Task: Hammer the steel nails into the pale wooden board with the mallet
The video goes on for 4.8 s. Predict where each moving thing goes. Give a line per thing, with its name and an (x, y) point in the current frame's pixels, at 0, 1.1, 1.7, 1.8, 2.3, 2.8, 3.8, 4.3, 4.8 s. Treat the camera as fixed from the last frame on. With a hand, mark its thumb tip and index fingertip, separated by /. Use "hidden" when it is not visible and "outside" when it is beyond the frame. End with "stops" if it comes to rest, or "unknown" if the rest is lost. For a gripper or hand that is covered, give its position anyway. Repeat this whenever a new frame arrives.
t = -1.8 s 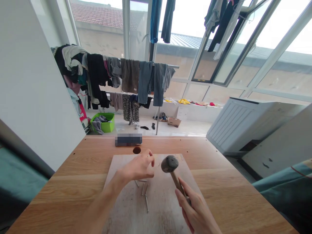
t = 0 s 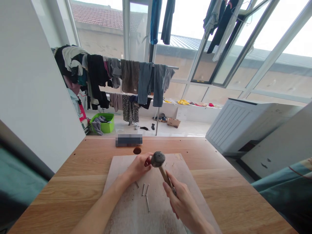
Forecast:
black-headed mallet: (165, 175) (176, 188) (173, 187) (170, 184) (159, 176) (171, 188) (162, 180) (152, 177) (161, 182)
steel nail: (143, 190) (145, 157) (146, 163) (146, 163) stops
steel nail: (147, 189) (147, 189) (147, 189) (147, 189) (147, 189) (145, 180) (140, 164) stops
left hand: (150, 166)/(156, 159) (145, 163)/(148, 160) (146, 165)/(147, 165) (146, 165)/(148, 162) (144, 166)/(148, 159) (148, 189)/(149, 193) (140, 165)/(141, 166) (137, 166)/(143, 158) (130, 189)/(137, 187)
right hand: (163, 181)/(160, 172) (176, 196)/(171, 187) (173, 194)/(169, 183) (168, 189)/(165, 179) (158, 181)/(154, 172) (169, 196)/(166, 185) (159, 186)/(156, 176) (149, 182)/(148, 172) (158, 188)/(155, 178)

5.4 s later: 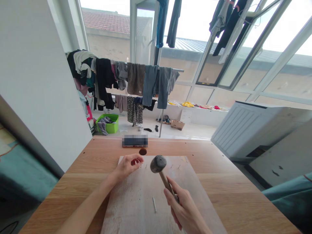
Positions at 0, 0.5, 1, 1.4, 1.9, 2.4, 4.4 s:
black-headed mallet: (166, 181) (158, 177) (155, 176) (171, 172) (163, 174) (156, 175) (182, 202)
pale wooden board: (159, 199) (159, 199) (159, 199) (159, 199) (159, 199) (159, 199) (230, 200)
steel nail: (155, 205) (155, 205) (155, 205) (147, 191) (140, 178) (134, 167) hidden
left hand: (141, 162)/(142, 163) (140, 166)/(144, 161) (138, 168)/(140, 162) (160, 214)/(161, 208) (139, 187)/(144, 190) (134, 167)/(135, 167) (205, 211)/(202, 193)
right hand: (163, 187)/(160, 178) (156, 182)/(153, 174) (154, 181)/(151, 173) (168, 176)/(165, 168) (161, 178)/(158, 170) (153, 179)/(150, 171) unknown

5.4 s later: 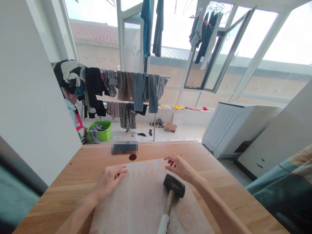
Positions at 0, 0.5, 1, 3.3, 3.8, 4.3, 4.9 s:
steel nail: (165, 168) (158, 168) hidden hidden hidden hidden hidden
left hand: (126, 172)/(128, 167) (132, 170)/(135, 164) (139, 170)/(143, 165) (92, 229)/(95, 217) (121, 191)/(126, 184) (124, 186)/(129, 189) (137, 201)/(139, 203)
right hand: (167, 165)/(164, 162) (155, 167)/(155, 163) unknown

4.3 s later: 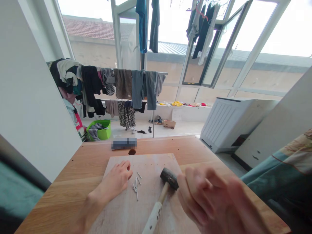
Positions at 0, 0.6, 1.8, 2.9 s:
black-headed mallet: (162, 195) (162, 195) (187, 186) (183, 178)
left hand: (124, 179)/(129, 181) (136, 191)/(138, 192) (165, 163)/(167, 163) (154, 168)/(158, 164)
right hand: (222, 200)/(206, 216) (168, 188)/(172, 194) (183, 192)/(183, 184) (179, 182)/(178, 174)

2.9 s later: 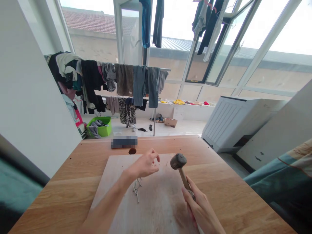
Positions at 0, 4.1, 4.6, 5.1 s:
black-headed mallet: (185, 181) hidden (180, 196) hidden
left hand: (155, 169)/(159, 165) (150, 166)/(154, 160) (133, 178)/(132, 163) (134, 198)/(140, 195)

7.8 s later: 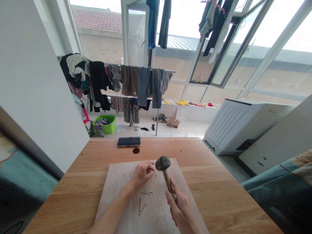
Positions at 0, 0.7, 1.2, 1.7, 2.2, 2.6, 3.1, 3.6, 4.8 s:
black-headed mallet: (168, 182) (164, 183) (172, 184) (172, 185) (173, 185) (173, 186) (162, 183) (158, 183) (170, 195)
left hand: (153, 172)/(157, 165) (152, 173)/(157, 168) (155, 176)/(154, 174) (146, 182)/(153, 182) (151, 180)/(157, 180) (144, 168)/(146, 168) (146, 171)/(148, 172) (146, 171)/(150, 166) (140, 171)/(144, 168)

